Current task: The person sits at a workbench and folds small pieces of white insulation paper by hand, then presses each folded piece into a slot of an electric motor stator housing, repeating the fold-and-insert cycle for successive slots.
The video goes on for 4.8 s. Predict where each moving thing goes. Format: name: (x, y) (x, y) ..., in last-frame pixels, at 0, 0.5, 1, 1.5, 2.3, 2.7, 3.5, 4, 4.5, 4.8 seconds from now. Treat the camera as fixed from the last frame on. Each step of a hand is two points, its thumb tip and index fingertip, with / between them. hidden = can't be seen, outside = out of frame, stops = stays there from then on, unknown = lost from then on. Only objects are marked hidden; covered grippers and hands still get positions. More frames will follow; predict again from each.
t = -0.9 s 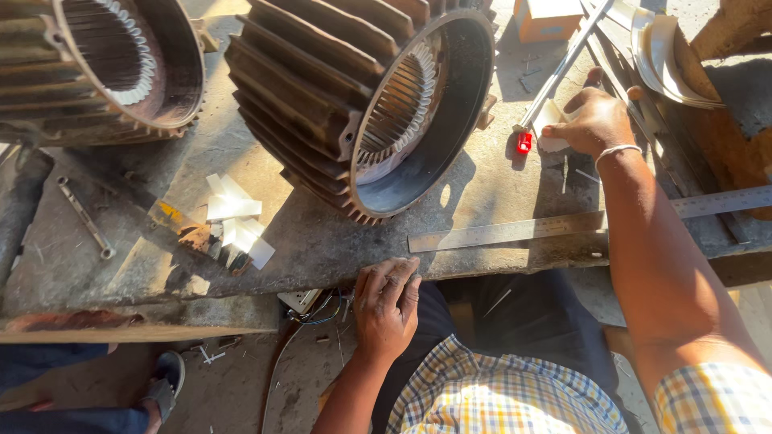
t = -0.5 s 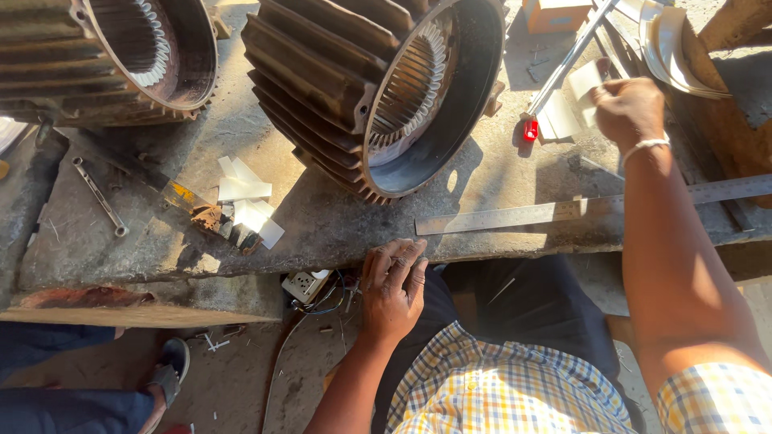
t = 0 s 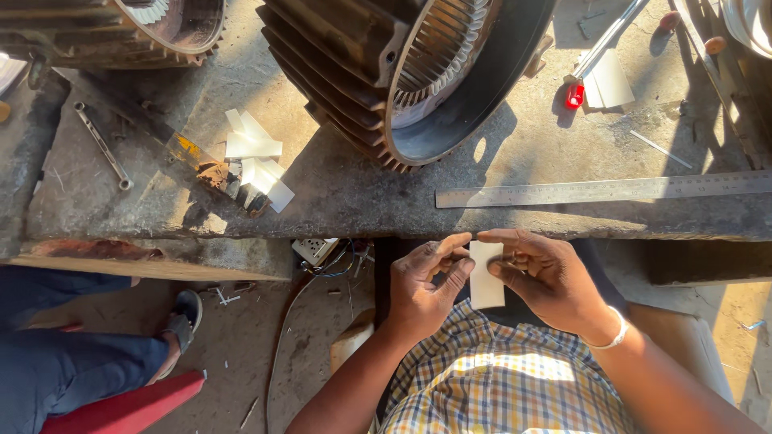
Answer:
small white insulation paper piece: (486, 274) (480, 287) (478, 291) (478, 295) (477, 292) (477, 298) (518, 256) (483, 301) stops
left hand: (473, 268)/(466, 237) (473, 269)/(471, 253) (472, 273)/(472, 260) (473, 273)/(471, 266) (474, 288)/(474, 282) (479, 297)/(477, 294) (464, 271)/(473, 255) (473, 279)/(473, 271) stops
right hand: (494, 273)/(480, 236) (488, 266)/(483, 262) (490, 275)/(485, 258) (488, 271)/(484, 263) (498, 272)/(490, 275) (500, 295)/(495, 297) (530, 250)/(536, 220) (491, 280)/(486, 270) (495, 279)/(488, 261) (496, 282)/(492, 268)

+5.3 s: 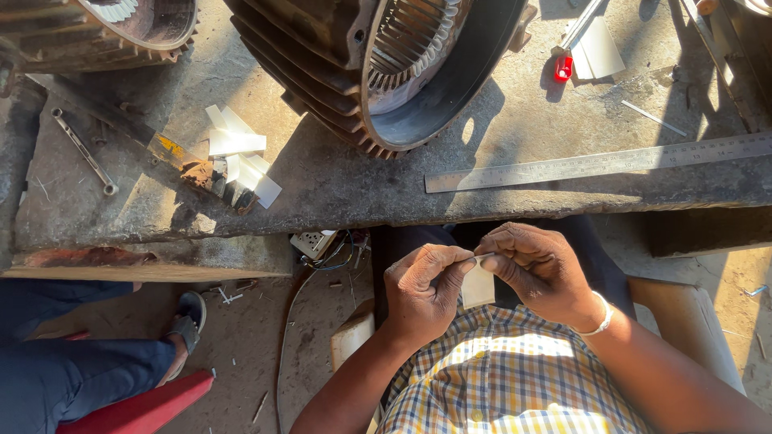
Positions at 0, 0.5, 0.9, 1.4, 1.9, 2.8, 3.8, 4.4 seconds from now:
small white insulation paper piece: (478, 283) (477, 272) (472, 277) (476, 279) (454, 250) (418, 192) (420, 198) (420, 199)
left hand: (470, 260)/(467, 255) (471, 263)/(469, 256) (469, 264)/(468, 260) (473, 276)/(472, 273) (440, 252)/(442, 254) (449, 231)/(449, 201) (433, 233)/(446, 207) (434, 234)/(425, 202)
right hand: (490, 266)/(481, 253) (489, 261)/(485, 251) (492, 253)/(479, 255) (495, 263)/(486, 261) (472, 279)/(473, 255) (467, 186)/(455, 174) (454, 179)/(440, 162) (467, 222)/(445, 199)

